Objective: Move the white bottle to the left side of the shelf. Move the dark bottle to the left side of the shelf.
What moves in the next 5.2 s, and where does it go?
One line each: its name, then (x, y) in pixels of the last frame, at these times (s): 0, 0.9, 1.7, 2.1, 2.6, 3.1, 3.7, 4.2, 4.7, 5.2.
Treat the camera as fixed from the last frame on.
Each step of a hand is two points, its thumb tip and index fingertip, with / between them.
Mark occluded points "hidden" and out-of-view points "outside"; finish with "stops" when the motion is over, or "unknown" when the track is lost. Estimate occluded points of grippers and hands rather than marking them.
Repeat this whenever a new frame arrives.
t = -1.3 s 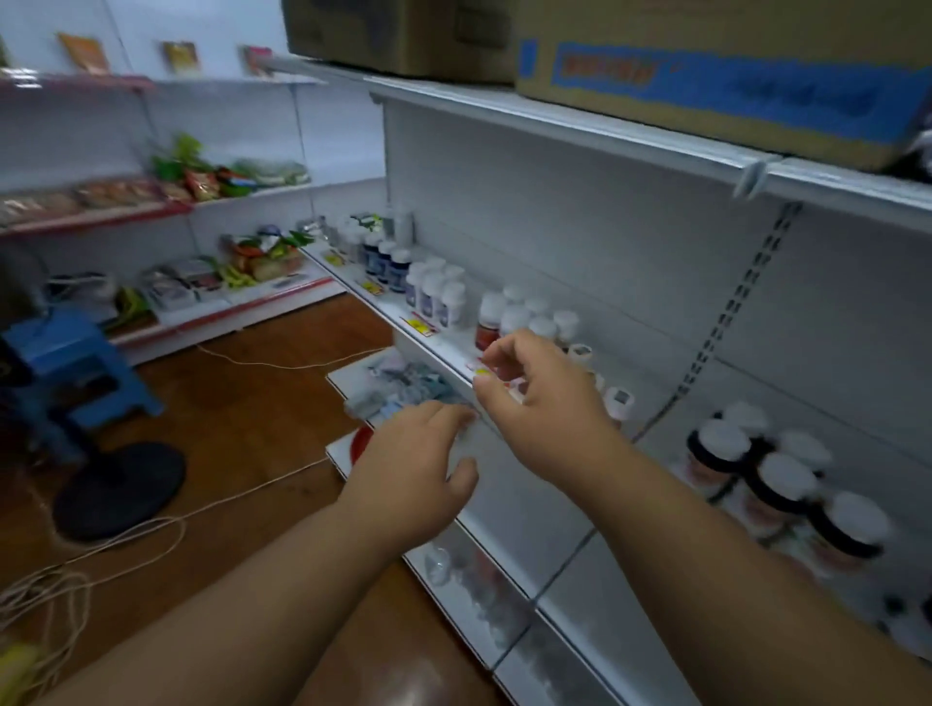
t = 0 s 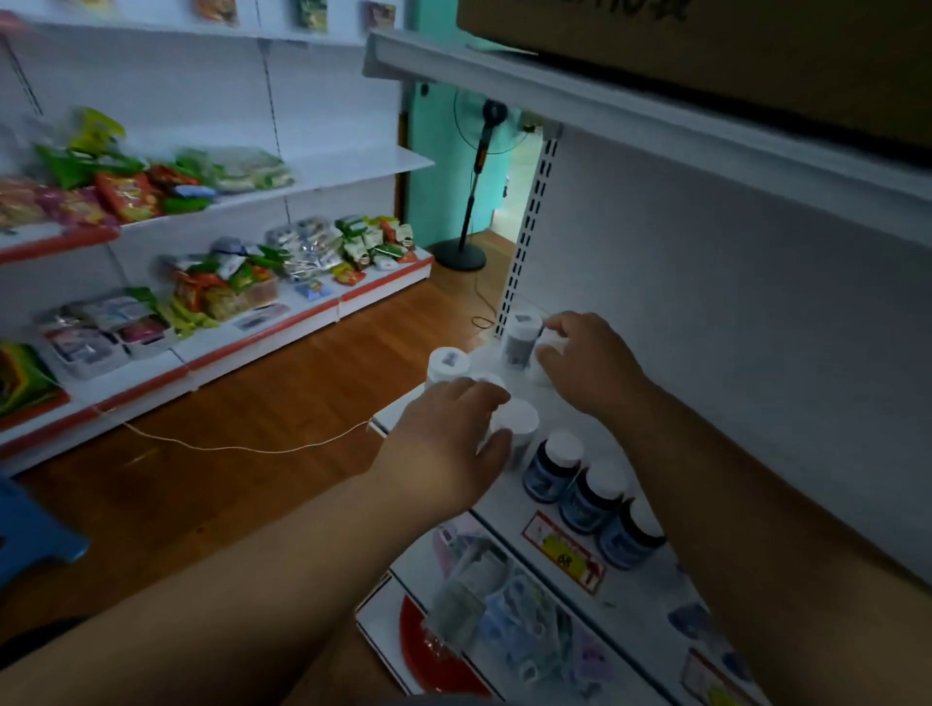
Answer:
small white bottle with purple label: (546, 358) (488, 330) (862, 564) (877, 580) (848, 618) hidden hidden hidden hidden hidden
white jar with barcode sticker on lid: (521, 336) (521, 336) (521, 336) (521, 336) (521, 336) (521, 336) (521, 336) (515, 331) (501, 295) (467, 302)
left hand: (508, 429)/(506, 395) (485, 341)/(488, 294) (794, 610)/(795, 521) (826, 672)/(821, 544) (794, 667)/(827, 550) (824, 670)/(832, 539) (557, 406)/(562, 359) (457, 342)/(477, 305) (455, 319)/(458, 265) (436, 273)/(456, 314)
right hand: (541, 343)/(546, 321) (535, 300)/(547, 309) outside (910, 549)/(929, 547) (865, 594)/(883, 594) (838, 580)/(847, 573) (582, 367)/(589, 369) (511, 335)/(515, 324) (523, 250)/(526, 287) (474, 281)/(480, 265)

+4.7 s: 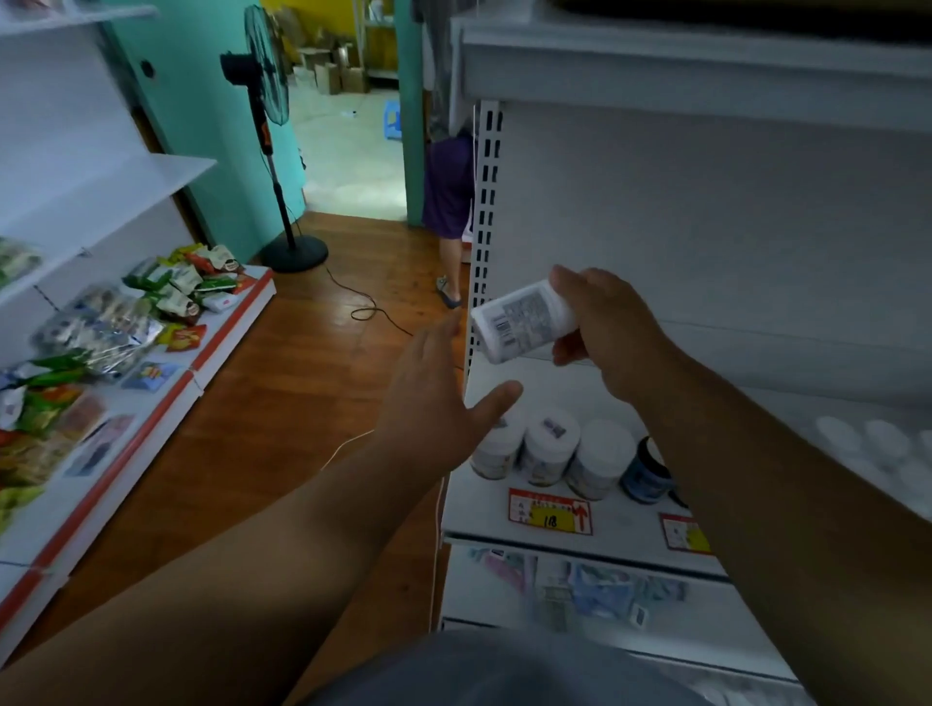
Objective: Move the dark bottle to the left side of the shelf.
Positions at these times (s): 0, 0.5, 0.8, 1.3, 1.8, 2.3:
white jar with barcode sticker on lid: (521, 320) (527, 360) (514, 365) (506, 384) (516, 388) hidden
left hand: (518, 385)/(469, 313) (472, 343)/(512, 377) (492, 362)/(501, 362) (492, 472)/(515, 429) (522, 455)/(523, 392) (544, 462)/(537, 372)
right hand: (554, 267)/(550, 301) (546, 337)/(528, 311) (528, 330)/(519, 314) (508, 384)/(476, 360) (546, 396)/(550, 363) (525, 457)/(541, 409)

